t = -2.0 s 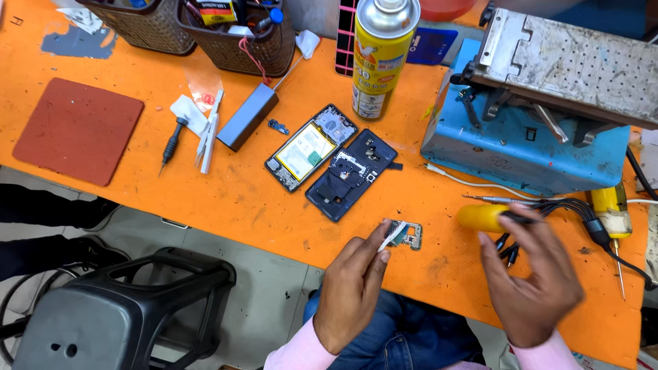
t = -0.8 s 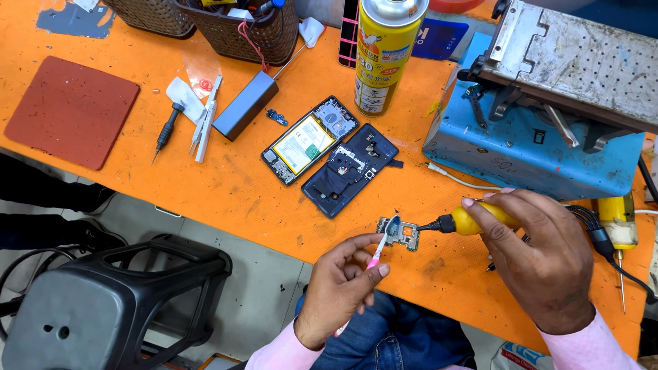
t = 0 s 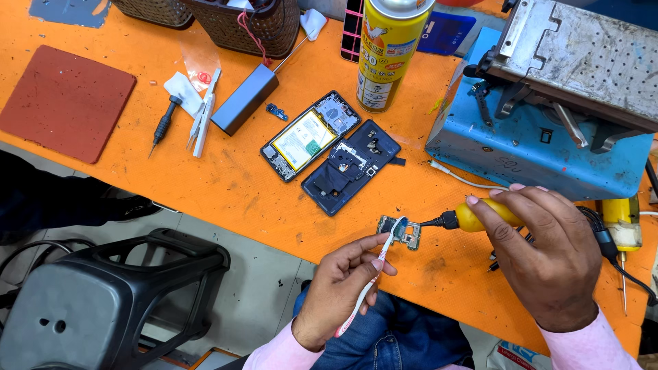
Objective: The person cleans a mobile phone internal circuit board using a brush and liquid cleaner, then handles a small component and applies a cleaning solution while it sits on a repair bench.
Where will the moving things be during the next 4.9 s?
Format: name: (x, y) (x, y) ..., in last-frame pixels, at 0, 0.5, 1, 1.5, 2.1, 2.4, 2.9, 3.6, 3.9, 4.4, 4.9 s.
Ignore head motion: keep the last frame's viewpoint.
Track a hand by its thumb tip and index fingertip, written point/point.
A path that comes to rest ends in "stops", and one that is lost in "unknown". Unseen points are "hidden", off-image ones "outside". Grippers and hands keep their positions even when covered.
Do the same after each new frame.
pink and white toothbrush: (373, 275) (373, 276) (374, 276) (374, 276) (372, 278) (376, 261) (377, 245) (371, 248) (365, 244) (365, 248) (374, 255)
left hand: (375, 264)/(386, 238) (376, 263)/(388, 237) (378, 263)/(388, 238) (378, 264)/(387, 237) (379, 266)/(387, 238) (374, 269)/(380, 239) (373, 270)/(377, 242) (366, 277)/(373, 243) (362, 273)/(366, 241) (361, 275)/(370, 242) (353, 282)/(375, 252)
right hand: (492, 216)/(473, 196) (499, 216)/(474, 199) (490, 227)/(470, 207) (490, 227)/(470, 204) (476, 226)/(469, 202) (470, 228)/(487, 199) (484, 243)/(536, 222) (408, 255)/(410, 221) (409, 255)/(410, 225) (410, 261)/(414, 227) (411, 263)/(415, 229)

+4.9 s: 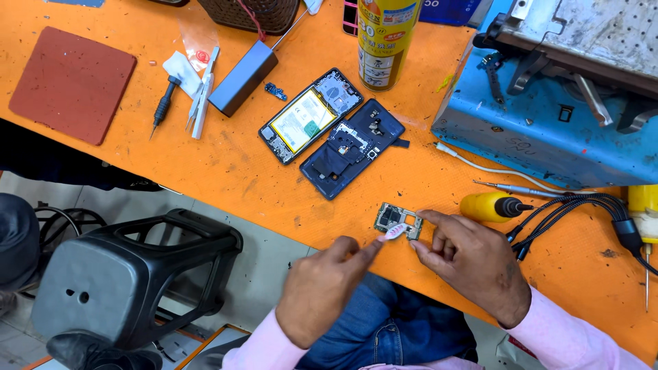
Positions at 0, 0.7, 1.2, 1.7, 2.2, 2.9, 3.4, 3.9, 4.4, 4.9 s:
pink and white toothbrush: (376, 242) (359, 246) (360, 249) (351, 247) (351, 245) (357, 247) (360, 247) (357, 242) (354, 244) (337, 254)
left hand: (355, 268)/(378, 239) (357, 260)/(385, 238) (365, 261)/(388, 245) (349, 260)/(379, 240) (351, 258)/(380, 240) (359, 262)/(386, 235) (360, 266)/(388, 235) (360, 259)/(386, 226) (359, 260)/(381, 226) (340, 269)/(365, 238)
right hand: (416, 250)/(421, 215) (412, 257)/(417, 220) (414, 258)/(415, 221) (413, 258)/(417, 222) (413, 268)/(418, 244) (401, 280)/(409, 245) (401, 279)/(407, 244) (401, 277)/(409, 247) (405, 274)/(409, 250) (406, 268)/(409, 246)

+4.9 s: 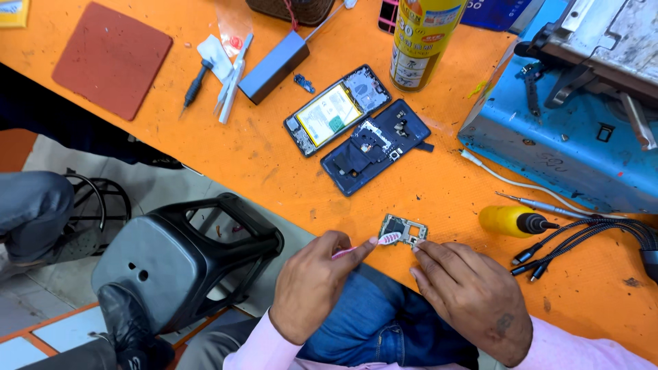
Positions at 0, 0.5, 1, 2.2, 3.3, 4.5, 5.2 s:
pink and white toothbrush: (347, 252) (346, 245) (348, 239) (381, 253) (366, 266) (390, 250) (382, 285)
left hand: (349, 266)/(377, 238) (345, 261)/(369, 232) (349, 253)/(369, 218) (380, 267)/(407, 240) (376, 277)/(392, 258) (379, 290)/(390, 249) (375, 302)/(401, 266)
right hand: (416, 272)/(421, 251) (417, 273)/(422, 254) (415, 275)/(422, 254) (412, 274)/(417, 256) (417, 265)/(421, 250) (419, 266)/(431, 227) (419, 270)/(432, 220)

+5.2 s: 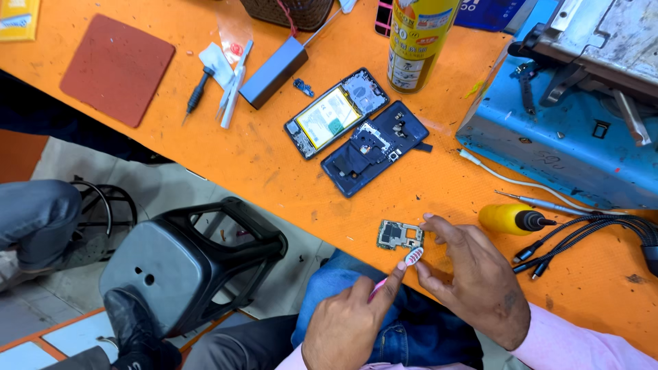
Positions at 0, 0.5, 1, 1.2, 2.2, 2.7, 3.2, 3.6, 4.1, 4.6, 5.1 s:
pink and white toothbrush: (382, 284) (383, 275) (367, 269) (366, 280) (392, 242) (405, 246) (403, 255) (409, 251) (392, 259) (393, 252) (371, 255)
left hand: (376, 301)/(402, 264) (379, 297)/(401, 254) (363, 290)/(388, 247) (362, 300)/(389, 257) (388, 273)/(395, 240) (389, 279)/(406, 243) (387, 290)/(408, 252) (386, 286)/(411, 240) (375, 293)/(393, 257) (378, 288)/(394, 252) (365, 287)/(373, 254)
right hand: (419, 268)/(431, 218) (421, 268)/(431, 222) (419, 268)/(429, 228) (421, 267)/(429, 242) (428, 280)/(420, 255) (420, 282)/(420, 256) (420, 281)/(420, 259) (422, 280)/(422, 260) (421, 276)/(419, 254) (422, 269)/(420, 253) (420, 266)/(419, 246)

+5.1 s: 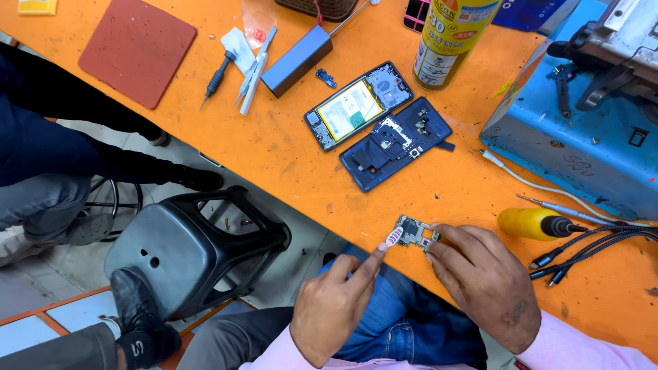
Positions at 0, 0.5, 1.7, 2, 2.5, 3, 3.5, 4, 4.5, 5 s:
pink and white toothbrush: (381, 249) (388, 234) (378, 252) (379, 249) (363, 248) (363, 250) (362, 249) (378, 239) (379, 242) (384, 230)
left hand: (374, 280)/(384, 247) (381, 268)/(389, 235) (372, 281)/(384, 250) (363, 283)/(383, 246) (363, 264)/(390, 234) (368, 263)/(393, 237) (360, 265)/(389, 235) (371, 256)/(392, 230) (361, 268)/(384, 238) (368, 254)/(389, 226)
right hand: (431, 263)/(432, 243) (428, 261)/(432, 230) (428, 256)/(439, 224) (428, 257)/(439, 224) (429, 260)/(439, 228) (429, 259)/(438, 227) (429, 260)/(438, 228) (427, 260)/(438, 229) (429, 260)/(438, 231) (428, 260)/(435, 233)

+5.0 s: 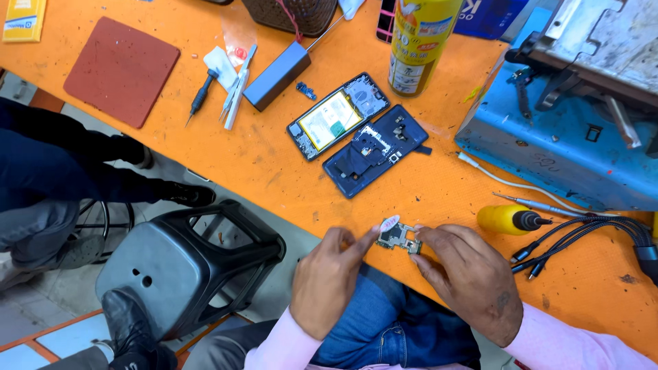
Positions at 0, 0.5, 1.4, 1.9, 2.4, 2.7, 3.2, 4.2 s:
pink and white toothbrush: (372, 232) (374, 249) (380, 241) (381, 239) (341, 239) (349, 234) (347, 235) (350, 240)
left hand: (358, 257)/(377, 229) (353, 275)/(380, 247) (362, 265)/(384, 242) (364, 261)/(386, 241) (349, 253)/(373, 230) (359, 251)/(378, 231) (359, 250)/(377, 232) (360, 255)/(386, 233)
right hand: (416, 260)/(421, 233) (418, 260)/(424, 233) (418, 260)/(425, 249) stops

